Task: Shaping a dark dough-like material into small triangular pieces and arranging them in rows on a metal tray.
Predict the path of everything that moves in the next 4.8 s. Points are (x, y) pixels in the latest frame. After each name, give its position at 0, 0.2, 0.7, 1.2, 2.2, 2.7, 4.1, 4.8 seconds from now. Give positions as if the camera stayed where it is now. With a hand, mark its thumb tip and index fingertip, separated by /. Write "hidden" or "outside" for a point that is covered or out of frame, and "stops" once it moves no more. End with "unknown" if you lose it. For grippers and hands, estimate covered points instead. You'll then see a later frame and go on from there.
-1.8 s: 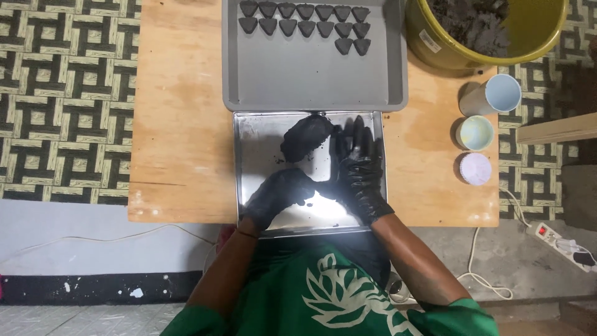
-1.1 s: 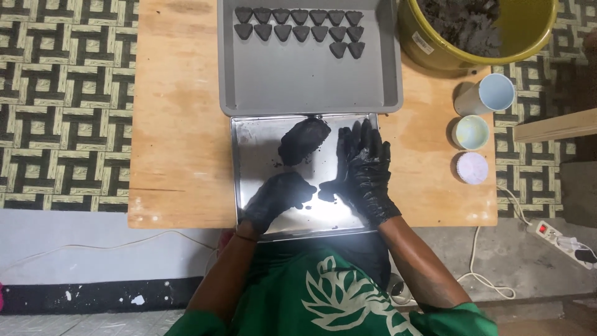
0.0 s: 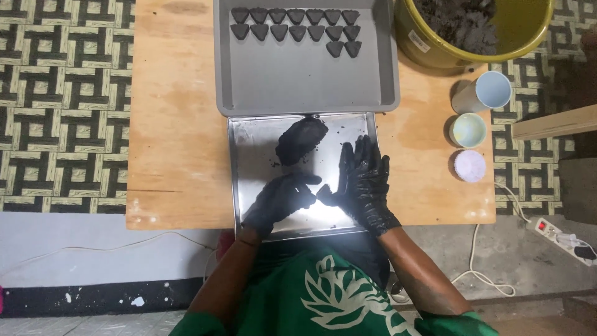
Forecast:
dark triangular dough piece: (324, 194) (323, 194) hidden hidden hidden hidden hidden (295, 185)
left hand: (317, 193)/(321, 181) (325, 197)/(332, 170) (327, 184)/(332, 166) (313, 192)/(319, 179) (294, 185)/(299, 184) (286, 192)/(299, 184) (285, 179)/(290, 177) (287, 162)/(286, 170)
right hand: (323, 189)/(342, 141) (327, 193)/(347, 138) (326, 203)/(354, 156) (328, 161)/(361, 125) (303, 183)/(337, 134) (326, 158)/(359, 118) (286, 168)/(320, 114) (310, 171)/(328, 127)

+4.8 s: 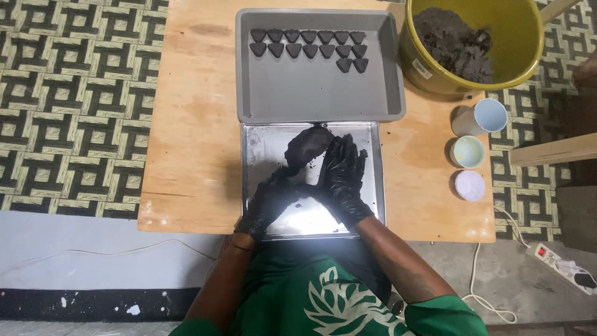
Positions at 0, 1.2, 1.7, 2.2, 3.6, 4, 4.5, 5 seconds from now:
left hand: (298, 167)/(296, 176) (298, 186)/(299, 178) (297, 182)/(295, 178) (305, 177)/(312, 180) (295, 195)/(307, 184) (301, 189)/(304, 191) (309, 195)/(309, 193) (300, 190)/(301, 184)
right hand: (319, 178)/(338, 137) (304, 174)/(335, 137) (304, 184)/(339, 140) (306, 201)/(321, 154) (319, 193)/(312, 180) (317, 184)/(334, 156) (319, 185)/(337, 157) (317, 184)/(322, 171)

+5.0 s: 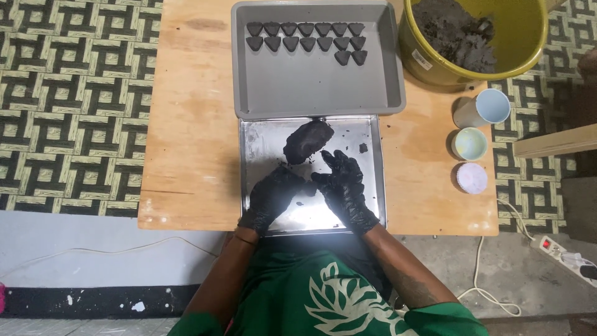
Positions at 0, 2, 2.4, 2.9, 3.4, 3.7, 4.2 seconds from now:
left hand: (299, 188)/(300, 182) (273, 179)/(277, 176) (270, 175)/(268, 155) (293, 190)/(293, 171) (302, 193)/(293, 189) (299, 192)/(295, 188) (300, 189)/(292, 181)
right hand: (316, 181)/(320, 168) (317, 139)/(315, 128) (304, 186)/(321, 165) (296, 195)/(318, 203) (304, 192)/(314, 198) (304, 190)/(313, 194) (306, 183)/(313, 194)

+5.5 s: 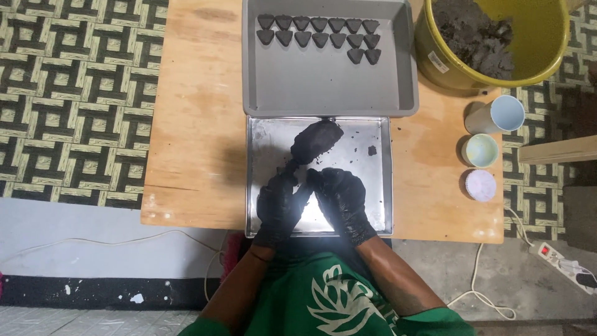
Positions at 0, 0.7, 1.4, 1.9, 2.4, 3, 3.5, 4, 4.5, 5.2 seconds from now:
dark triangular dough piece: (312, 178) (323, 123) (336, 59) (338, 58) (337, 52) stops
small dark dough clump: hidden hidden hidden hidden hidden hidden hidden hidden (297, 165) (293, 185)
left hand: (314, 177)/(294, 179) (267, 186)/(268, 168) unknown
right hand: (320, 182)/(322, 182) (339, 71)/(348, 80) (333, 78)/(359, 21) (334, 63)/(374, 11) (334, 55)/(370, 14) (341, 67)/(374, 18) (368, 119)/(363, 116) (329, 172)/(331, 173) (306, 175)/(308, 158) (291, 200)/(296, 187)

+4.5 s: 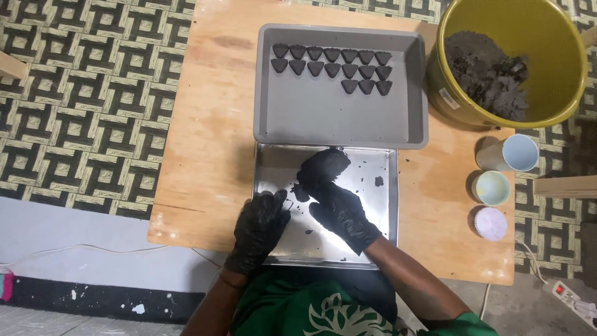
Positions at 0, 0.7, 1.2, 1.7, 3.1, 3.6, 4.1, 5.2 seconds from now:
small triangular metal cutter: (286, 204) (279, 203) (278, 204) (274, 200) (272, 199) (268, 196) (276, 204) (307, 217)
small dark dough clump: (300, 193) (295, 212) (315, 204) (332, 190) hidden hidden hidden (339, 201)
left hand: (289, 213)/(285, 192) (279, 212)/(277, 192) (279, 208)/(277, 193) (277, 209)/(276, 193) (277, 209)/(274, 193) (280, 208)/(270, 189) (279, 207)/(272, 186) (310, 218)/(307, 198)
right hand: (308, 204)/(311, 187) (292, 227)/(298, 214) (313, 223)/(318, 214) (313, 230)/(325, 193) (313, 193)/(340, 159) (333, 192)/(363, 159) (310, 189)/(361, 163) (329, 201)/(350, 187)

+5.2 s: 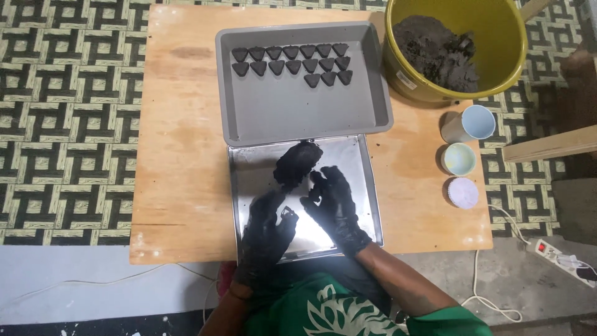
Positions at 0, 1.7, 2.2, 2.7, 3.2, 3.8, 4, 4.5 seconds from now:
small triangular metal cutter: (286, 213) (283, 211) (294, 208) (304, 206) (315, 204) (317, 197) (316, 197) (319, 203)
small dark dough clump: (315, 193) (312, 207) hidden hidden hidden (330, 191) (337, 190) (336, 193)
right hand: (306, 194)/(324, 177) (314, 220)/(311, 209) unknown

